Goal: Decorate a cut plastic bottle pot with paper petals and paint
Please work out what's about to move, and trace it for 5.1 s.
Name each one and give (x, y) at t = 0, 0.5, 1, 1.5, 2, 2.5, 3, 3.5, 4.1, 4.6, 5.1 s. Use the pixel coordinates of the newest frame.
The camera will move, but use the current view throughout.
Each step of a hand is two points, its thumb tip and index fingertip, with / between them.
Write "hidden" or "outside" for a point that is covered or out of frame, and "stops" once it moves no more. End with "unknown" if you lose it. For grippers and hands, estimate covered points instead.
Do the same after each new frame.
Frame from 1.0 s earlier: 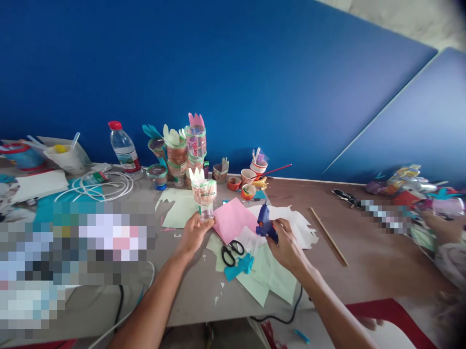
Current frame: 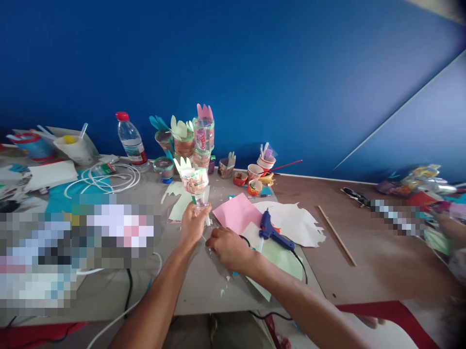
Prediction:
cut plastic bottle pot with pale paper petals: (196, 182) (199, 183) (202, 183) (213, 189) (217, 190) (216, 191) (220, 193) (221, 193) (222, 194) (218, 192) (213, 189)
left hand: (211, 205)/(207, 204) (213, 207)/(210, 207) (215, 209)/(213, 207) (223, 213)/(219, 212) (226, 214)/(221, 212) (224, 215)/(219, 213) (228, 216)/(222, 214) (227, 217)/(222, 213) (227, 217)/(221, 210) (225, 216)/(220, 214) (223, 213)/(218, 212)
right hand: (214, 249)/(209, 250) (212, 250)/(211, 248) (232, 231)/(230, 222) (238, 214)/(239, 212) (244, 212)/(245, 210) (239, 211)/(239, 208) (243, 205)/(246, 204) (237, 196)/(245, 187) (234, 195)/(242, 189) (244, 195)/(249, 189) (246, 208)/(244, 210)

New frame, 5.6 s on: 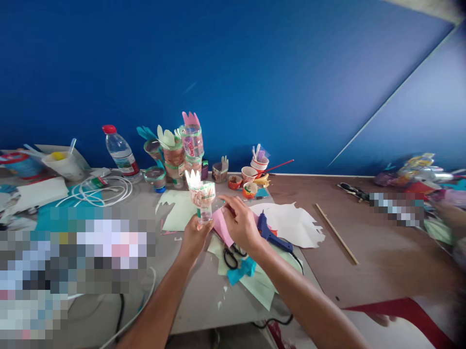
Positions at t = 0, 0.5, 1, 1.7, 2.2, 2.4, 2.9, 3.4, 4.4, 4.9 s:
cut plastic bottle pot with pale paper petals: (203, 198) (205, 198) (201, 197) (185, 193) (172, 191) (175, 192) (179, 193) (181, 193) (205, 202) (202, 202)
pink paper sheet: (223, 224) (223, 224) (223, 224) (223, 224) (223, 224) (223, 224) (224, 230) (232, 227) stops
left hand: (213, 220)/(209, 221) (214, 222)/(209, 221) (212, 220)/(208, 222) (201, 213)/(198, 215) (192, 211)/(190, 214) (194, 211)/(191, 213) (197, 212)/(194, 214) (198, 213)/(195, 217) (204, 223)/(197, 216) (206, 222)/(198, 220)
right hand: (226, 208)/(216, 198) (220, 205)/(207, 196) (230, 200)/(222, 189) (211, 214)/(211, 214) (209, 216)/(204, 216) (204, 209)/(203, 210) (215, 213)/(215, 215) (207, 229)/(208, 230) (229, 221)/(224, 219) (230, 220)/(226, 217)

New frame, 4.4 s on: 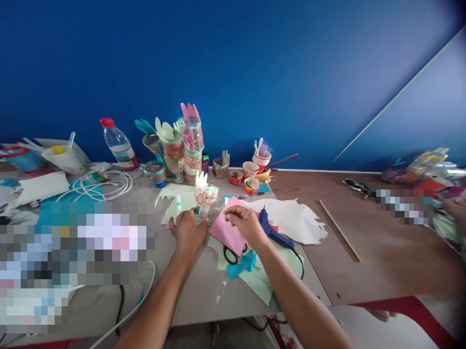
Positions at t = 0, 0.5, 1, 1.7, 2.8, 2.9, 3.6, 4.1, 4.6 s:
cut plastic bottle pot with pale paper petals: (205, 197) (202, 197) (195, 197) stops
black-handled scissors: (231, 254) (231, 254) (231, 254) (231, 254) (231, 254) (231, 254) (228, 241) (238, 258) (239, 243)
pink paper sheet: (230, 227) (230, 227) (230, 227) (234, 214) (236, 210) (240, 209) (237, 215) stops
small pale paper petal: (225, 212) (227, 211) (221, 216) (208, 210) (206, 210) (205, 209) (203, 209) (208, 209) (207, 214)
left hand: (204, 219)/(197, 211) (206, 217)/(198, 216) (215, 219)/(215, 215) (211, 215)/(209, 217) (209, 214)/(206, 216) (207, 214)/(205, 216) (208, 213)/(204, 215) (211, 217)/(207, 215) (210, 217)/(204, 210)
right hand: (229, 216)/(224, 215) (230, 216)/(226, 213) (227, 219)/(224, 218) (215, 235)/(217, 217) (233, 217)/(225, 209) (225, 226)/(221, 224) (237, 247)/(232, 237) (250, 273)/(234, 256) (240, 256)/(232, 242)

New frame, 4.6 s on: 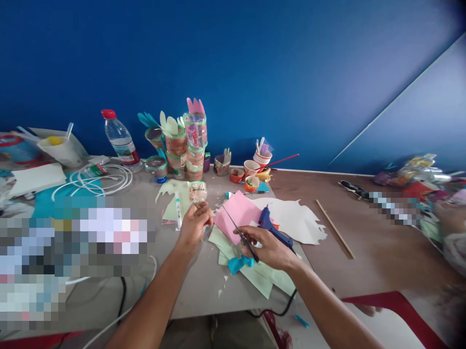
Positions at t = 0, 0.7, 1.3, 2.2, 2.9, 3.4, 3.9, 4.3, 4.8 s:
black-handled scissors: (242, 238) (234, 236) (235, 236) (228, 229) (224, 227) (223, 227) (223, 228) (224, 229) (228, 229)
left hand: (213, 212)/(206, 206) (215, 214)/(208, 205) (216, 216)/(210, 207) (217, 212)/(210, 212) (219, 215)/(214, 219) (220, 216)/(215, 219) (219, 215)/(215, 218) (219, 214)/(214, 217) (216, 211)/(210, 209)
right hand: (243, 251)/(233, 238) (231, 244)/(229, 242) (232, 241)/(230, 240) (225, 235)/(221, 225) (223, 239)/(219, 230) (222, 240)/(218, 228) (222, 240)/(217, 229) (223, 238)/(219, 231) (226, 239)/(223, 232)

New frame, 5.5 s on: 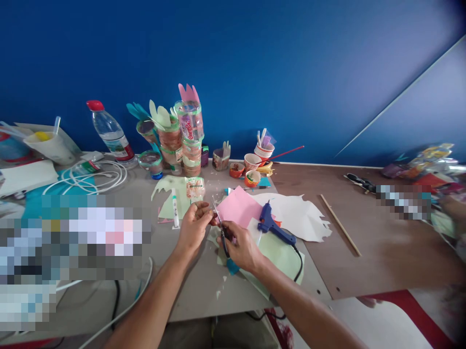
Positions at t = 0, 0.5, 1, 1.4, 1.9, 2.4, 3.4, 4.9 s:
left hand: (214, 211)/(207, 206) (212, 209)/(206, 206) (213, 212)/(206, 207) (213, 213)/(205, 208) (220, 214)/(215, 216) (215, 216)/(213, 220) stops

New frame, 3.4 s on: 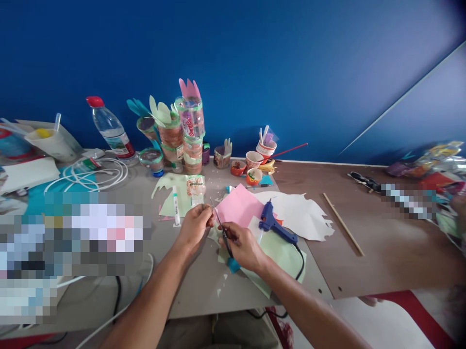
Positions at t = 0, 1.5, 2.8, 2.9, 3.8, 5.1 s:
black-handled scissors: (224, 232) (225, 233) (225, 220) (225, 220) (225, 227) (225, 227)
small pale paper petal: hidden hidden (213, 206) (212, 206) (206, 204) (209, 175)
left hand: (215, 210)/(212, 216) (216, 211)/(213, 216) (211, 210)/(211, 206) (209, 209)/(210, 205) (204, 207)/(200, 204) (194, 203)/(185, 198)
right hand: (222, 239)/(219, 231) (223, 238)/(220, 231) (228, 227)/(230, 219) (228, 226)/(230, 218) (216, 206)/(211, 207) (211, 177)/(210, 178)

